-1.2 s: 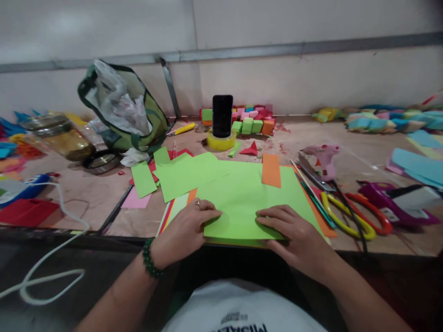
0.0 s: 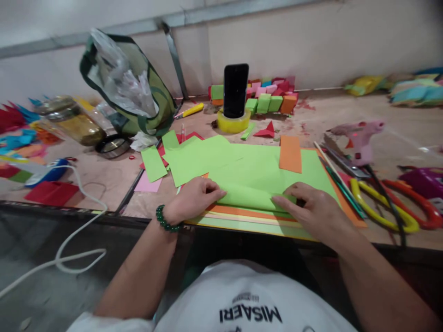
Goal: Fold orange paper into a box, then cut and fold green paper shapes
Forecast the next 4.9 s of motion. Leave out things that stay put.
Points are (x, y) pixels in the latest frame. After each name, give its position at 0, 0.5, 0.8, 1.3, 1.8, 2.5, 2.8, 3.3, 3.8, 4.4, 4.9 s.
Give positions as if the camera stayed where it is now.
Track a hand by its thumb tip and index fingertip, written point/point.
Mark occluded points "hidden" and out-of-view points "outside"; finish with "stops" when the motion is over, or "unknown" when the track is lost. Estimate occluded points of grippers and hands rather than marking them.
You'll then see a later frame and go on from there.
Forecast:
left hand: (226, 191)/(213, 201) (229, 196)/(212, 204) (226, 195)/(212, 204) (229, 196)/(210, 203) (229, 197)/(210, 204) (228, 199)/(211, 205) (227, 199)/(211, 205) (226, 197)/(223, 170) (236, 209)/(244, 207) (228, 225)/(238, 206) (223, 223)/(231, 210)
right hand: (275, 197)/(287, 208) (274, 200)/(292, 207) (283, 196)/(305, 210) (277, 192)/(292, 203) (284, 196)/(295, 207) (282, 199)/(295, 208) (283, 200)/(294, 209) (286, 199)/(291, 189) (270, 213)/(255, 209) (280, 214)/(261, 214) (287, 215)/(269, 221)

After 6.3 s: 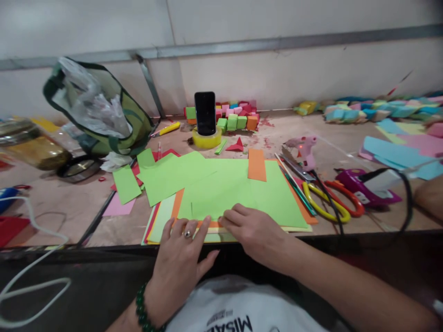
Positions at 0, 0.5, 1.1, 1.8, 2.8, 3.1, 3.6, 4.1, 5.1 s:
large green paper sheet: (219, 189) (220, 190) (224, 188) (228, 189) (227, 196) (227, 195) (227, 195) (228, 195) hidden
green craft knife: (300, 193) (300, 193) (302, 187) (285, 223) (301, 246) (300, 246) (299, 246) (301, 244) (290, 242)
left hand: (212, 246)/(210, 220) (210, 247)/(205, 220) (235, 215)/(223, 194) (234, 209)/(231, 198) (248, 229)/(261, 212) unknown
right hand: (233, 232)/(221, 227) (289, 219)/(271, 215) (315, 200)/(318, 209) (305, 228)/(295, 227) (313, 253)/(308, 249) (310, 254)/(306, 250) (310, 254)/(303, 250) (309, 251)/(304, 246) (306, 251)/(301, 245)

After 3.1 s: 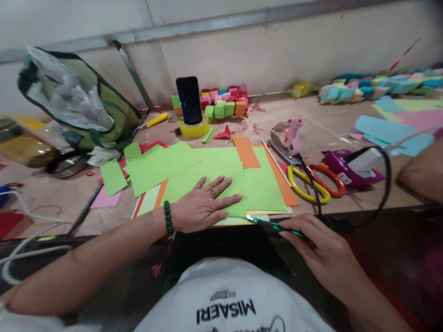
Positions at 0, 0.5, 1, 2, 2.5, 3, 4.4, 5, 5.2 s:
green craft knife: (277, 226) (275, 226) (278, 224) (267, 223) (268, 223) (268, 221) (251, 223) (246, 225) (244, 226)
right hand: (285, 233)/(281, 229) (284, 233)/(278, 229) (285, 230)/(280, 226) (282, 230)/(277, 225) (279, 230)/(274, 224) (279, 228)/(273, 221) (265, 231)/(261, 226) (260, 232)/(255, 228) (258, 231)/(254, 229)

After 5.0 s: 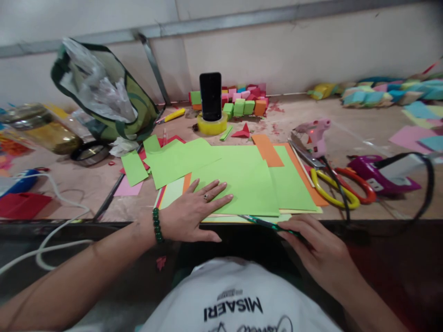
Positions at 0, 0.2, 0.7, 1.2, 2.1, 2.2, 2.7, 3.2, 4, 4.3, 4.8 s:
large green paper sheet: hidden hidden hidden (234, 181) (233, 182) (233, 182) (234, 178) (236, 180) (242, 184) (244, 183) (239, 178)
green craft knife: (270, 225) (268, 226) (256, 226) (256, 225) (244, 224) (241, 225) (309, 175) (304, 185) stops
green paper strip: hidden hidden hidden hidden hidden hidden hidden hidden (213, 154) (181, 147) (186, 155)
right hand: (286, 233)/(281, 229) (283, 232)/(279, 230) (273, 233)/(268, 229) (272, 233)/(266, 229) (261, 230)/(254, 229) (258, 229)/(251, 228) (327, 190)/(323, 178) (269, 214)/(274, 184) (267, 211)/(263, 194) (266, 212)/(265, 193) (272, 203)/(265, 206)

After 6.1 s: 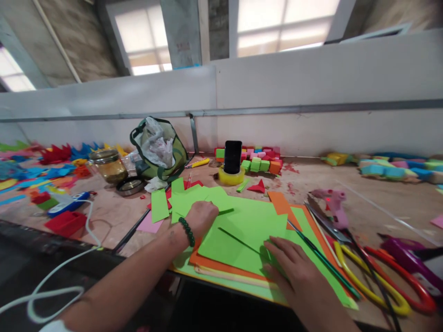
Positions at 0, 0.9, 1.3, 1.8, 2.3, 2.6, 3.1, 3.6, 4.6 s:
large green paper sheet: (244, 232) (241, 214) stops
smaller green paper sheet: (197, 199) (266, 269) (253, 250) (243, 249) (236, 248) (234, 258) (238, 249) (262, 245) (272, 256)
left hand: (219, 216)/(217, 207) (249, 289)/(255, 295) (235, 255)/(233, 267) (234, 246)/(228, 255) (238, 240)/(236, 213) (246, 245)/(243, 245) (250, 226)/(246, 230) (261, 223)/(256, 223) (265, 235)/(261, 234)
right hand: (269, 261)/(264, 247) (286, 285)/(272, 286) (274, 255)/(275, 243) (257, 244)/(269, 239) (254, 247)/(269, 257) (257, 258)/(272, 269) (270, 236)/(278, 240) (300, 219)/(306, 199) (319, 228)/(336, 202)

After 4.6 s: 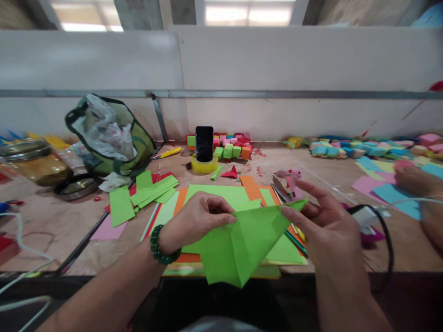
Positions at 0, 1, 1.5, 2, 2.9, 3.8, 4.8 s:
smaller green paper sheet: (241, 243) (232, 253) (227, 251) (227, 252) (219, 255) (213, 234) (248, 238)
left hand: (236, 220)/(232, 221) (229, 230)/(224, 232) (224, 230)/(218, 232) (225, 228)/(220, 226) (218, 232)/(211, 233) (210, 218)/(209, 217) (234, 248)/(237, 242)
right hand: (282, 206)/(295, 181) (287, 218)/(290, 194) (280, 218)/(291, 192) (286, 216)/(298, 191) (279, 216)/(284, 199) (254, 220)/(251, 219) (254, 220)/(251, 204)

